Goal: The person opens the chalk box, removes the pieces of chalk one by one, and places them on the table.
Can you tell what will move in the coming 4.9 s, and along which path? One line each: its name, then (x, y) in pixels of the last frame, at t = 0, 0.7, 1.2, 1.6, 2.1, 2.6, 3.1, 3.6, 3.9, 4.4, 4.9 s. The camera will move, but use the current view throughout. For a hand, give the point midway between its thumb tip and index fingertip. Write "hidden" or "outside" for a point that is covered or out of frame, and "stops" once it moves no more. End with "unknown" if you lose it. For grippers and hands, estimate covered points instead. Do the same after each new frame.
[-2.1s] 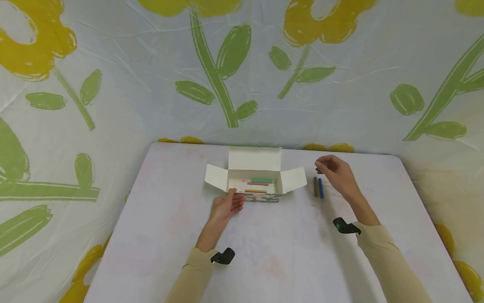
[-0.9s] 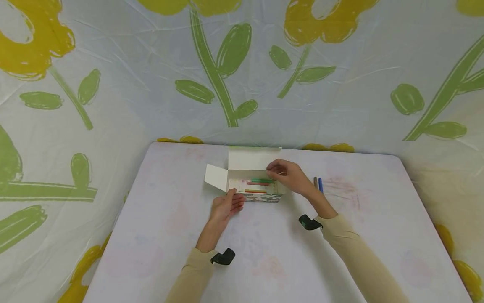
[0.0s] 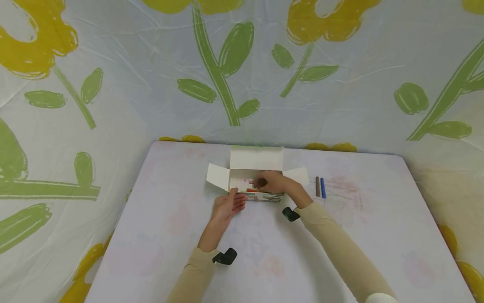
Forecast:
yellow chalk stick: hidden hidden (256, 191) (257, 184) (273, 173) (295, 163) (316, 164) (328, 175) (331, 183) (329, 189) (328, 189)
right hand: (265, 189) (265, 191) (266, 191) (267, 186) (281, 174) (303, 164) (325, 164) (337, 174) (340, 182) (339, 188) (339, 178)

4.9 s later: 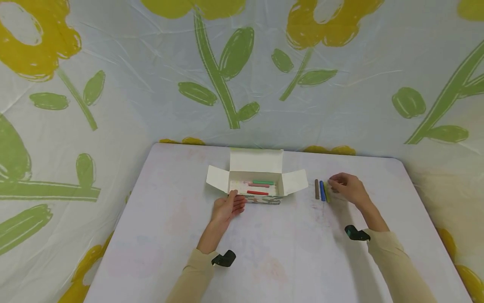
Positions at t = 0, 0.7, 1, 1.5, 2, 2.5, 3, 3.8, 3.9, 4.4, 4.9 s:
red chalk stick: (258, 193) (258, 193) (258, 193) (258, 193) (258, 193) (258, 193) (258, 193) (256, 186) (257, 185) (272, 180) (289, 172)
right hand: (338, 181) (321, 162) (311, 157) (288, 165) (272, 175) (262, 188) (261, 192) (263, 188) (264, 187) (278, 178) (297, 168)

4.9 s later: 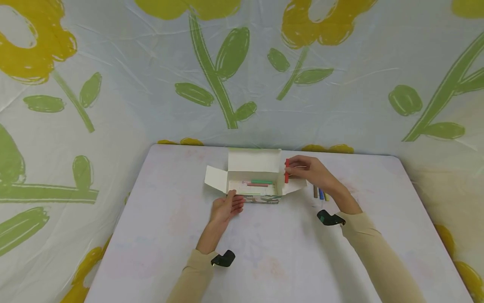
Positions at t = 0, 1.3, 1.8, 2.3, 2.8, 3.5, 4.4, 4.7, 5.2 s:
red chalk stick: (287, 171) (329, 180) (333, 191) stops
right hand: (295, 168) (339, 178) (341, 188) (338, 188) (336, 178) (319, 163) (290, 163) (277, 170) (263, 183)

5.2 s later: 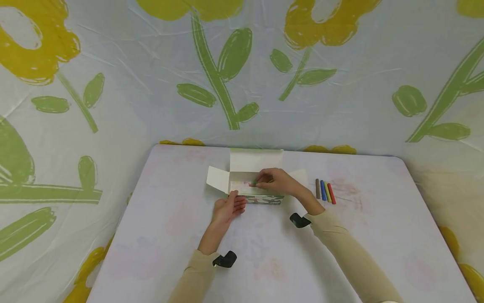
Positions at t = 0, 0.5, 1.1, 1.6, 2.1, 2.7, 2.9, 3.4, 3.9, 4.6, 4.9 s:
light green chalk stick: hidden hidden hidden (256, 185) (271, 175) (298, 165) (307, 163) (327, 169) (336, 181) (339, 193) (338, 193)
right hand: (265, 184) (262, 192) (261, 194) (265, 187) (280, 177) (307, 166) (316, 166) (336, 171) (345, 182) (348, 194) (349, 190)

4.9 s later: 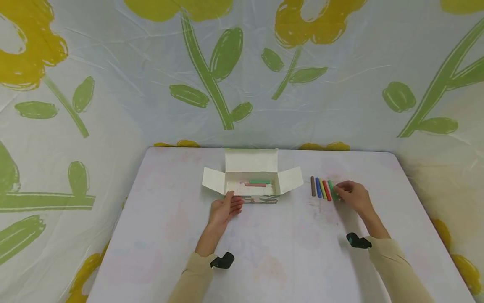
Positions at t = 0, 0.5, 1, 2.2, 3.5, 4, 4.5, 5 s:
purple chalk stick: hidden hidden hidden hidden hidden hidden (256, 182) (271, 176)
right hand: (343, 187) (338, 170) (325, 160) (274, 171) (258, 196) (258, 194) (261, 184) (277, 175)

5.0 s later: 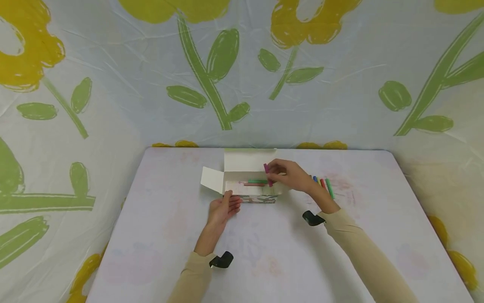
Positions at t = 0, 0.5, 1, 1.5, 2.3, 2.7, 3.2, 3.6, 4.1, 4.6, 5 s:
purple chalk stick: (268, 175) (286, 170) (305, 171) (314, 185) (308, 206) stops
right hand: (274, 174) (294, 169) (314, 170) (324, 184) (318, 203) (317, 202) (322, 186) (318, 172) (301, 163) (279, 168) (266, 177)

